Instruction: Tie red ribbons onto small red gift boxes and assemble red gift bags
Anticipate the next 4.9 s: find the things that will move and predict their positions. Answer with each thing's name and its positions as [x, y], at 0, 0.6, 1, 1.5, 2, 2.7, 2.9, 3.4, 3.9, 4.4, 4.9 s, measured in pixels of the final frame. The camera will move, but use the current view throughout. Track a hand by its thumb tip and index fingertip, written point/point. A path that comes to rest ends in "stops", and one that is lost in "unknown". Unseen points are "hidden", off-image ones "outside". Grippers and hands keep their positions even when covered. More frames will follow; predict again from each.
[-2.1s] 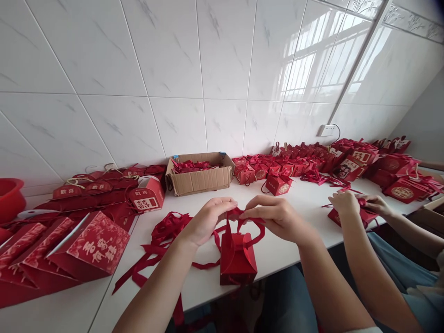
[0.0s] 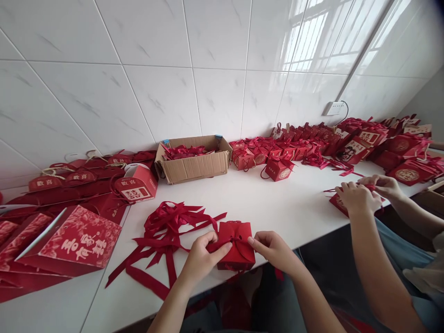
small red gift box with gold round emblem: [235, 245] [235, 246] [240, 248] [241, 249] [242, 252] [242, 253] [241, 252] [240, 250] [239, 250] [234, 247] [234, 252]
left hand: [230, 242]/[216, 249] [230, 243]/[218, 247] [235, 248]/[218, 246] [236, 249]/[228, 255] [232, 246]/[224, 255] [231, 231]/[229, 227] [234, 239]/[230, 243] [232, 242]/[233, 246] [231, 239]/[236, 244] [232, 242]/[233, 239] [226, 240]/[230, 241]
right hand: [247, 237]/[261, 252] [253, 242]/[268, 253] [252, 237]/[248, 236] [244, 239]/[246, 231] [244, 236]/[243, 241] [241, 234]/[240, 250] [241, 236]/[240, 235] [242, 245]/[234, 240] [244, 241]/[240, 245] [237, 240]/[231, 248] [253, 235]/[245, 229]

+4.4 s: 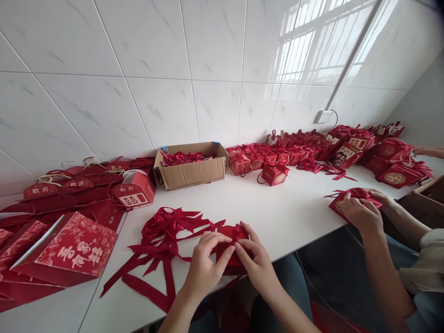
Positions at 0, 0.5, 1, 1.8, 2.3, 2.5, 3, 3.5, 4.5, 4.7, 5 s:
red satin ribbon: [234, 238] [233, 247] [234, 250] [230, 252] [231, 255] [231, 255] [232, 254] [233, 254] [234, 255] [239, 254] [238, 254]
left hand: [230, 245]/[231, 243] [224, 244]/[228, 245] [227, 243]/[230, 248] [218, 243]/[223, 246] [222, 237]/[221, 243] [222, 238]/[219, 245] [230, 244]/[220, 252] [231, 241]/[216, 245] [237, 246]/[234, 245] [239, 252]/[237, 247] [240, 246]/[239, 248]
right hand: [235, 244]/[229, 252] [251, 238]/[243, 233] [239, 239]/[231, 233] [250, 249]/[225, 245] [249, 259]/[225, 259] [251, 257]/[224, 257] [252, 256]/[224, 258] [252, 256]/[227, 263] [252, 255]/[229, 266] [251, 245]/[242, 250] [250, 239]/[251, 243]

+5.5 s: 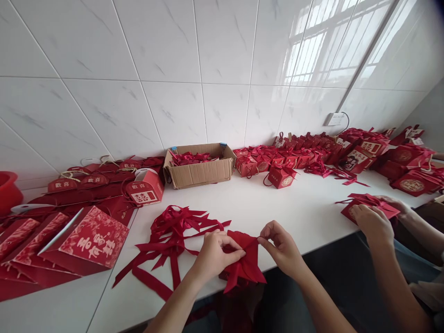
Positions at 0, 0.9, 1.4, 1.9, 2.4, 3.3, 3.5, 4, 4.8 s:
small red gift box with gold round emblem: [239, 258] [266, 189] [266, 175] stops
red satin ribbon: [244, 255] [266, 180] [266, 165] stops
small red gift box with gold characters: [145, 188] [145, 188] [145, 188] [145, 188] [141, 190] [207, 249] [211, 251] [213, 248] [213, 249]
red satin ribbon: hidden [241, 208] [241, 208] [241, 221] [241, 238] [245, 252] [247, 259] [240, 250] [240, 253]
left hand: [246, 251]/[243, 254] [191, 255]/[186, 240] [222, 273]/[227, 265] [83, 264]/[65, 267] [144, 180]/[140, 178] [218, 259]/[221, 252] [223, 262]/[225, 246] [217, 258]/[225, 250] [218, 253]/[224, 250]
right hand: [259, 236]/[266, 239] [262, 225]/[282, 210] [244, 236]/[236, 228] [241, 259]/[234, 253] [235, 290]/[234, 281] unknown

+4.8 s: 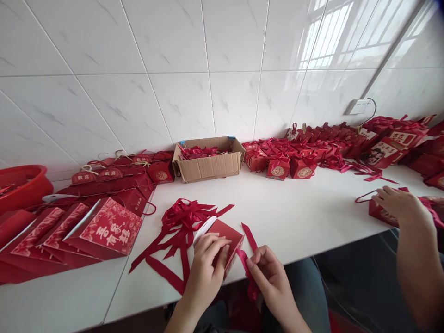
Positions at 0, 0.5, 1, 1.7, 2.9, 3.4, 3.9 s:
small red gift box with gold characters: [221, 244] [221, 246] [217, 249] [215, 250] [213, 250] [218, 250] [217, 248]
red satin ribbon: [250, 264] [244, 260] [234, 270] [225, 261] [217, 252] [223, 243] [221, 249]
left hand: [225, 247]/[231, 244] [227, 246]/[230, 251] [210, 243]/[207, 230] [216, 230]/[204, 221] [198, 223]/[199, 229] [165, 231]/[162, 237] [186, 232]/[189, 230]
right hand: [249, 258]/[254, 266] [243, 250]/[246, 252] [244, 228]/[240, 235] [215, 225]/[213, 231] [217, 214]/[214, 217] [242, 268]/[236, 271] [262, 248]/[259, 244]

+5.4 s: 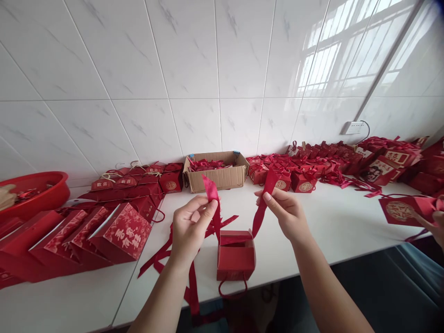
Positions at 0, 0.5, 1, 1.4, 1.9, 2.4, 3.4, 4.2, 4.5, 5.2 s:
red satin ribbon: [237, 240] [238, 240] [241, 206] [238, 207] [235, 221] [235, 215] [233, 239] stops
left hand: [216, 203]/[218, 204] [216, 204]/[218, 203] [238, 209]/[245, 217] [241, 212]/[242, 224] [234, 211]/[236, 226] [235, 211]/[239, 225] [198, 257]/[192, 263] [223, 250]/[226, 239] [231, 247]/[229, 240] [224, 246]/[220, 256]
right hand: [265, 195]/[254, 195] [266, 198]/[254, 198] [243, 201]/[237, 207] [244, 206]/[239, 217] [247, 215]/[235, 220] [248, 212]/[237, 216] [272, 242]/[267, 244] [260, 232]/[256, 237] [260, 232]/[257, 239] [260, 235]/[257, 242]

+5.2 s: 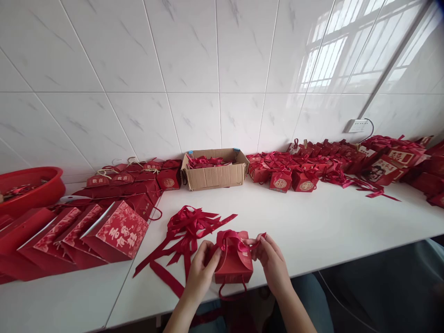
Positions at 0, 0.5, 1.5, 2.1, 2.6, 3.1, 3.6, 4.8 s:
red satin ribbon: [233, 241] [232, 245] [234, 249] [236, 251] [236, 247] [237, 250] [242, 255] [240, 246]
left hand: [221, 247]/[217, 257] [190, 247]/[176, 263] [225, 257]/[228, 245] [226, 257]/[233, 252] [222, 243]/[216, 253] [230, 247]/[213, 256] [230, 247]/[213, 255] [227, 244]/[216, 259]
right hand: [259, 236]/[256, 243] [293, 240]/[295, 242] [234, 263]/[235, 244] [235, 259]/[239, 251] [252, 240]/[256, 257] [249, 255]/[261, 260] [265, 263]/[267, 267] [244, 241]/[243, 251]

